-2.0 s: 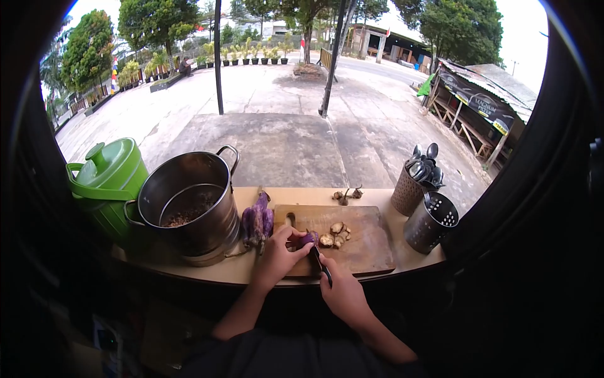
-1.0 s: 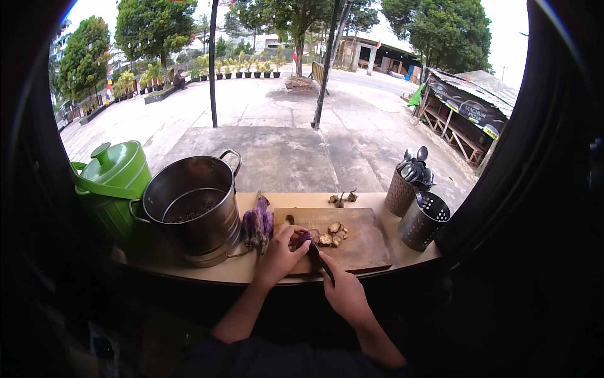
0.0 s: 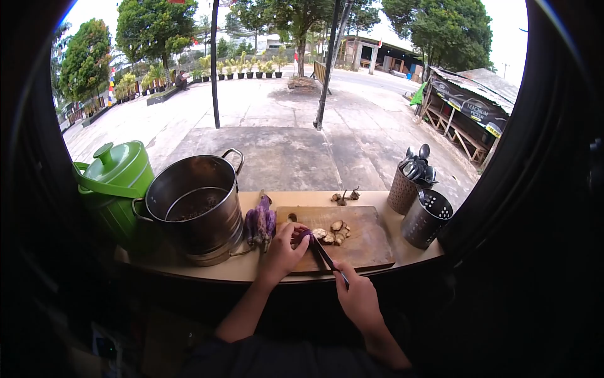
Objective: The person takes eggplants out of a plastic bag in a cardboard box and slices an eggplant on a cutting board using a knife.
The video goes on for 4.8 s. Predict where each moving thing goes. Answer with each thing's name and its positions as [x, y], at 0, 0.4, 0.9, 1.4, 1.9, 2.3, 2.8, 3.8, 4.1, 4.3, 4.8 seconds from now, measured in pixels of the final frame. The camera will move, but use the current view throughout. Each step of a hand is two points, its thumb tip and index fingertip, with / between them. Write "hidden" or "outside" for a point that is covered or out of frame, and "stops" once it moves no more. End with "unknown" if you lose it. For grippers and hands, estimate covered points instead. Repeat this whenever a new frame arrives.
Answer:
black-handled kitchen knife: [328, 260] [337, 262] [329, 265] [320, 253] [313, 234] [310, 231] [317, 240] [325, 256] [320, 246] [316, 241] [316, 243]
right hand: [337, 274]/[337, 266] [343, 276]/[344, 265] [335, 282]/[335, 269] [326, 270]/[327, 255] [318, 246]/[318, 236] [314, 237]/[315, 228] [323, 252]/[324, 242] [332, 272]/[332, 259] [325, 261]/[325, 251] [321, 255]/[321, 245] [321, 256]/[321, 244]

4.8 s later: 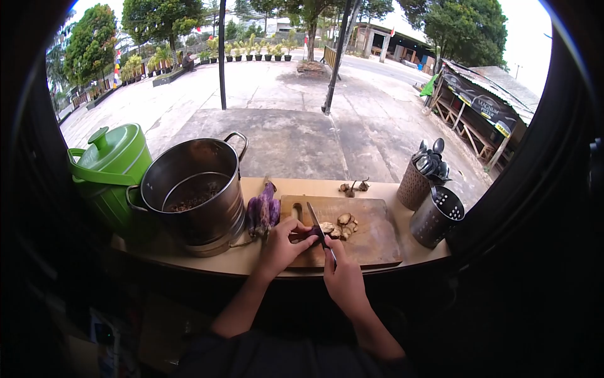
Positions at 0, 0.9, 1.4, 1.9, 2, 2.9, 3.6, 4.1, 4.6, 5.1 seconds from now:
black-handled kitchen knife: [322, 238] [321, 244] [319, 242] [319, 247] [321, 251] [340, 260] [334, 262] [331, 264] [330, 262] [324, 245]
right hand: [327, 253]/[327, 240] [326, 257]/[327, 245] [322, 253]/[323, 242] [324, 260]/[326, 247] [326, 265]/[328, 253] [348, 273]/[347, 263] [337, 279]/[340, 263] [333, 283]/[338, 266] [331, 282]/[335, 265] [326, 265]/[329, 244]

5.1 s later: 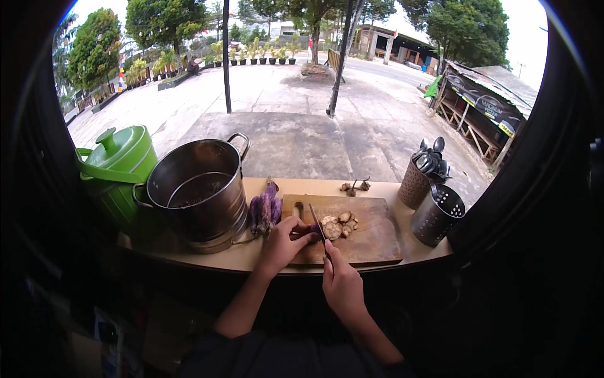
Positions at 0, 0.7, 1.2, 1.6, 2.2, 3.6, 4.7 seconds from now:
black-handled kitchen knife: [324, 241] [319, 228] [323, 237] [325, 240] [327, 246] [326, 253] [318, 244]
right hand: [325, 261]/[328, 241] [320, 241]/[323, 223] [324, 252]/[328, 234] [328, 257]/[330, 243] [328, 265]/[331, 247] [326, 272]/[330, 256] [321, 256]/[323, 242]

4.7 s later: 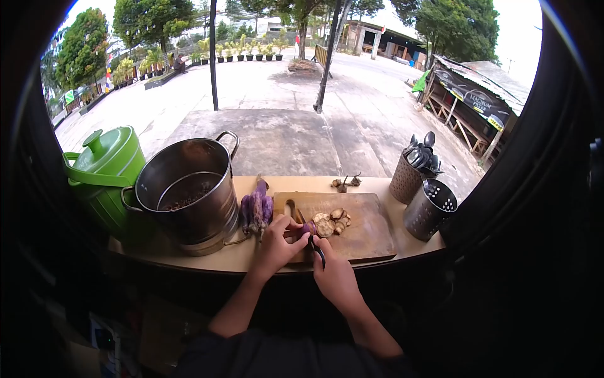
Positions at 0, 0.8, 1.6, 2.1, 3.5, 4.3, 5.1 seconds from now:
black-handled kitchen knife: [311, 242] [323, 256] [320, 256] [321, 256] [327, 261] [323, 251] [311, 225]
right hand: [315, 255]/[317, 240] [327, 270]/[328, 256] [323, 273]/[325, 259] [325, 270]/[327, 257] [334, 277]/[337, 263] [329, 269]/[331, 255] [315, 243]/[318, 228]

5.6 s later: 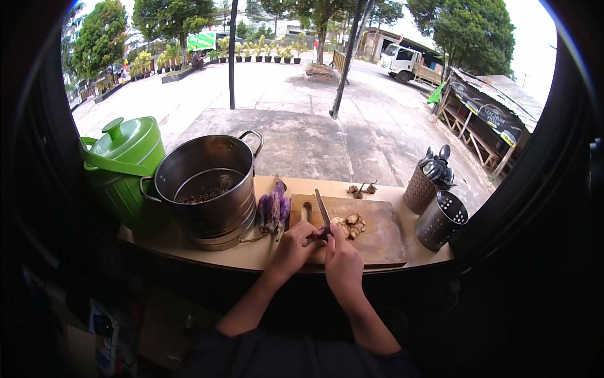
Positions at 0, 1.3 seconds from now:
right hand: [328, 240]/[333, 223] [336, 253]/[340, 237]

